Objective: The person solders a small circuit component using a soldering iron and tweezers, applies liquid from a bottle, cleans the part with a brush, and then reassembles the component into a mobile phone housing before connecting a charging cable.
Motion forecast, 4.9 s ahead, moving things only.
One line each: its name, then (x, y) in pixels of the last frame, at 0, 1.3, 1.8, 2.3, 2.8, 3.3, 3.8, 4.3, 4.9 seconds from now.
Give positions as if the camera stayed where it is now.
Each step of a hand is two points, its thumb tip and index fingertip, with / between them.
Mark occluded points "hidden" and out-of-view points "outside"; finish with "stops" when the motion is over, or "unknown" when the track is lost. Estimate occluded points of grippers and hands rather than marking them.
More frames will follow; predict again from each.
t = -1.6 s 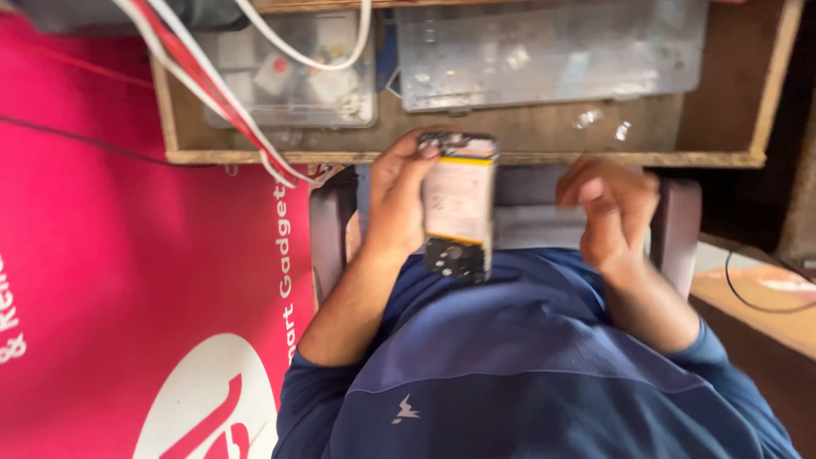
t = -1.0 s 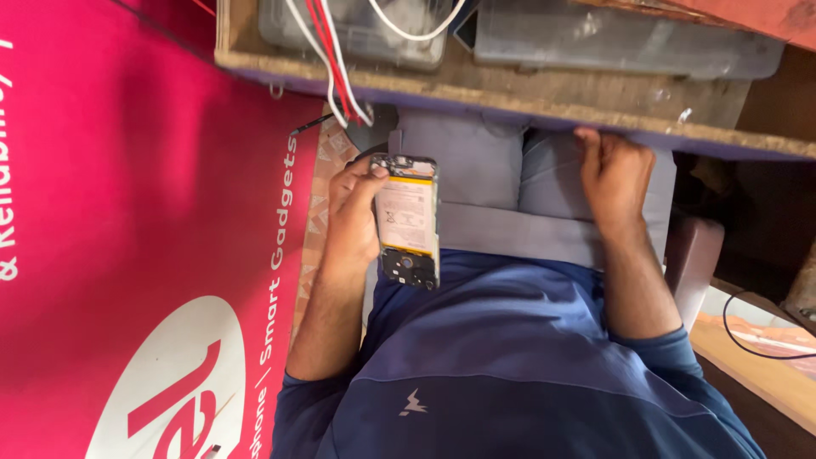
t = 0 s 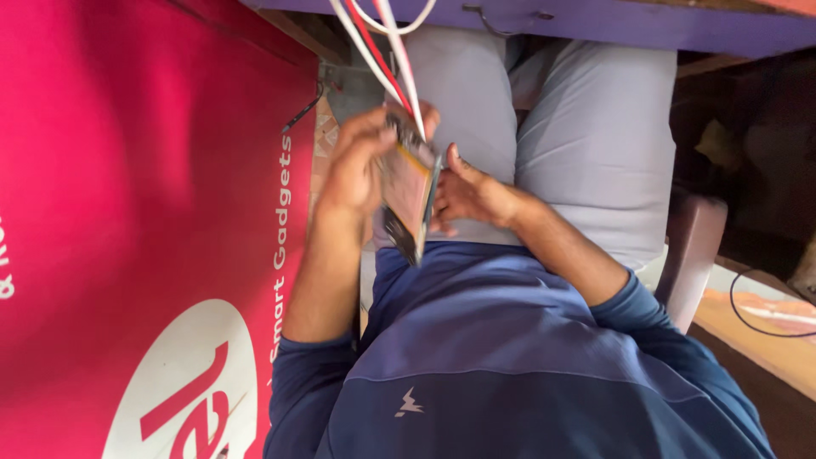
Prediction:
opened phone with exposed battery: (408, 189) (440, 261) (439, 255) (439, 256) (442, 251) (437, 234) (457, 178) (480, 159) (486, 144)
thick white charging cable: (398, 29) (542, 110) (571, 106) (560, 116) (548, 119) (529, 152) outside outside outside
red charging cable: (380, 61) (520, 138) (539, 133) (513, 152) (488, 154) (482, 182) outside stops
thin white charging cable: (367, 57) (469, 141) (488, 141) (459, 162) (432, 166) (391, 165) (204, 42) stops
left hand: (383, 137)/(416, 124) (442, 235)/(452, 233) (452, 225)/(448, 225) (461, 224)/(456, 226) (459, 219)/(450, 222) (455, 187)/(466, 194) (445, 120)/(470, 120) (438, 55)/(489, 47) (446, 45)/(495, 53)
right hand: (460, 140)/(419, 184) (510, 258)/(508, 216) (526, 252)/(501, 219) (536, 260)/(504, 218) (515, 256)/(494, 216) (578, 155)/(562, 120) (540, 123)/(537, 68) (580, 92)/(532, 84) (573, 132)/(530, 104)

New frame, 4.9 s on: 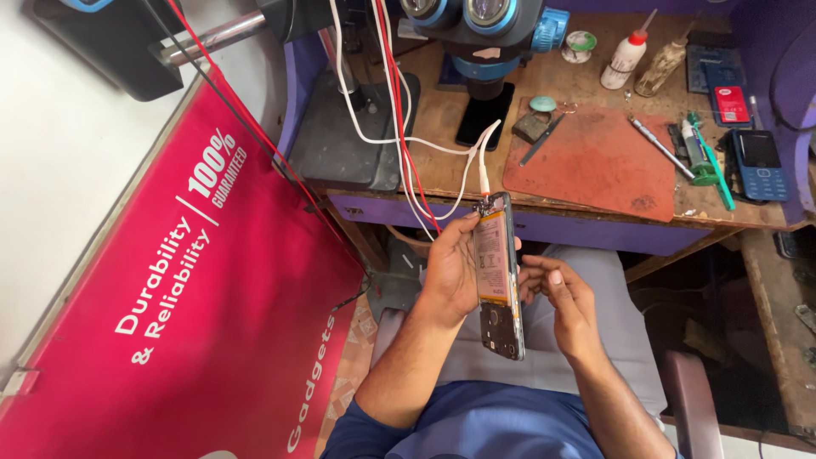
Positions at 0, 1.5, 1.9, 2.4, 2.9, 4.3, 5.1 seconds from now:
opened phone with exposed battery: (497, 273) (475, 297) (443, 286) (430, 265) (498, 254) (524, 274) (518, 273)
thick white charging cable: (487, 133) (482, 132) (456, 125) (420, 165) (476, 162) (591, 207) (596, 213)
left hand: (470, 215)/(499, 220) (462, 229)/(482, 229) (434, 232)/(455, 234) (418, 215)/(429, 217) (463, 217)/(484, 214) (518, 270)/(526, 258) (535, 269)/(533, 259)
right hand: (553, 265)/(523, 253) (538, 287)/(508, 277) (536, 285)/(509, 276) (532, 282)/(507, 269) (556, 319)/(513, 279) (546, 269)/(554, 248) (546, 276)/(559, 249)

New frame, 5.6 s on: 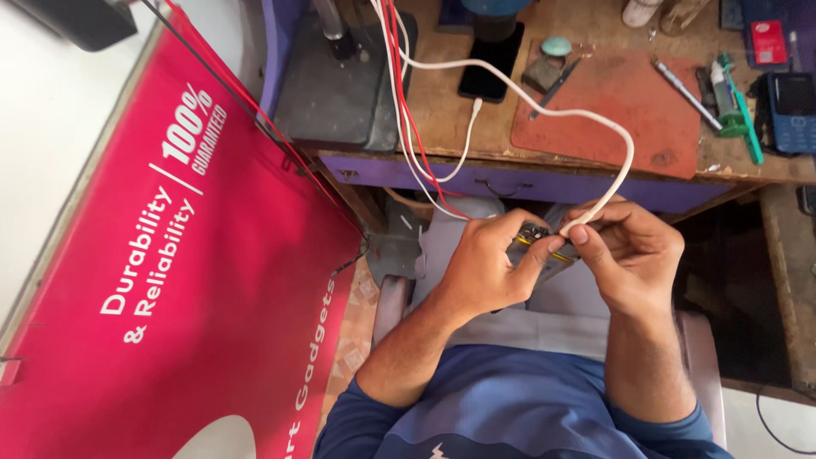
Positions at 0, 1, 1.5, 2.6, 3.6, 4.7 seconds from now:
opened phone with exposed battery: (543, 247) (538, 265) (541, 259) (460, 245) (451, 259) (481, 274)
thick white charging cable: (622, 135) (630, 142) (625, 137) (614, 162) (413, 114) (413, 114)
red charging cable: (423, 159) (423, 159) (423, 159) (423, 159) (469, 186) (504, 180)
left hand: (559, 243)/(548, 234) (563, 254)/(554, 241) (561, 253)/(551, 244) (463, 219)/(459, 215) (460, 235)/(458, 233) (500, 262)/(494, 253)
right hand: (576, 229)/(581, 216) (576, 233)/(580, 218) (577, 233)/(577, 219) (589, 232)/(580, 227) (532, 227)/(544, 220) (540, 273)/(514, 244)

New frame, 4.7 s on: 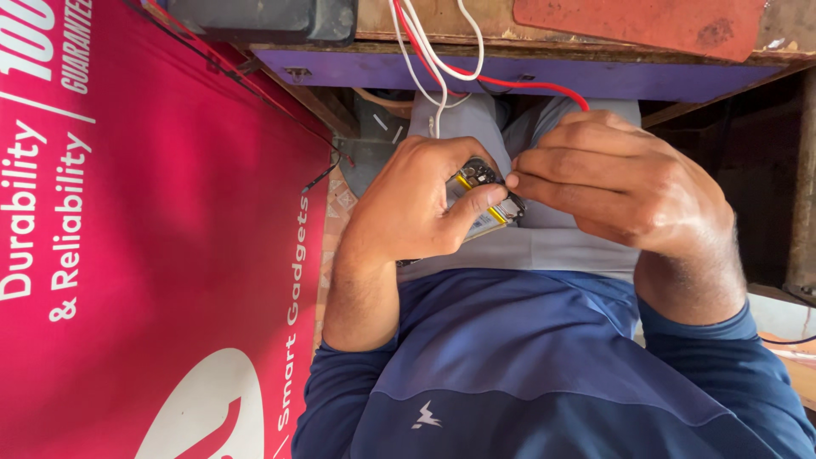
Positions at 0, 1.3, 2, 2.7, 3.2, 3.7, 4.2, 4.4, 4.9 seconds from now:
opened phone with exposed battery: (474, 210) (501, 199) (512, 196) (493, 186) (482, 185) (477, 181) (494, 165) (498, 158) (500, 163)
red charging cable: (523, 84) (557, 71) (585, 62) (524, 1) (487, 17) outside (455, 6) outside outside
left hand: (499, 195)/(491, 182) (541, 155)/(532, 145) (551, 165)/(546, 149) (484, 102)/(502, 106) (470, 100)/(492, 104) (452, 94)/(475, 102) (467, 97)/(484, 87) (467, 108)/(484, 82) (467, 136)/(482, 93)
right hand: (552, 208)/(521, 174) (552, 166)/(555, 151) (560, 157)/(565, 150) (636, 167)/(602, 127) (621, 167)/(586, 136) (554, 170)/(537, 159) (542, 180)/(529, 159) (530, 186)/(524, 170) (529, 188)/(526, 186)

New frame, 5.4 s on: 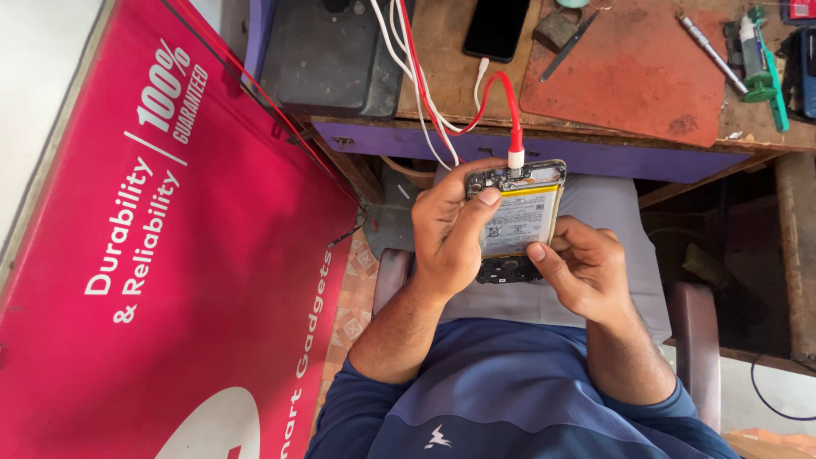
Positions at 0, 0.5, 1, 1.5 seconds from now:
opened phone with exposed battery: (516, 219) (531, 221) (536, 223) (522, 217)
red charging cable: (500, 79) (534, 112) (546, 119) (524, 93)
left hand: (492, 190)/(508, 170) (510, 216)/(528, 187) (514, 221)/(529, 193) (504, 192)/(516, 171)
right hand: (535, 244)/(533, 244) (533, 241)/(533, 222) (531, 241)/(533, 223) (533, 241)/(535, 233)

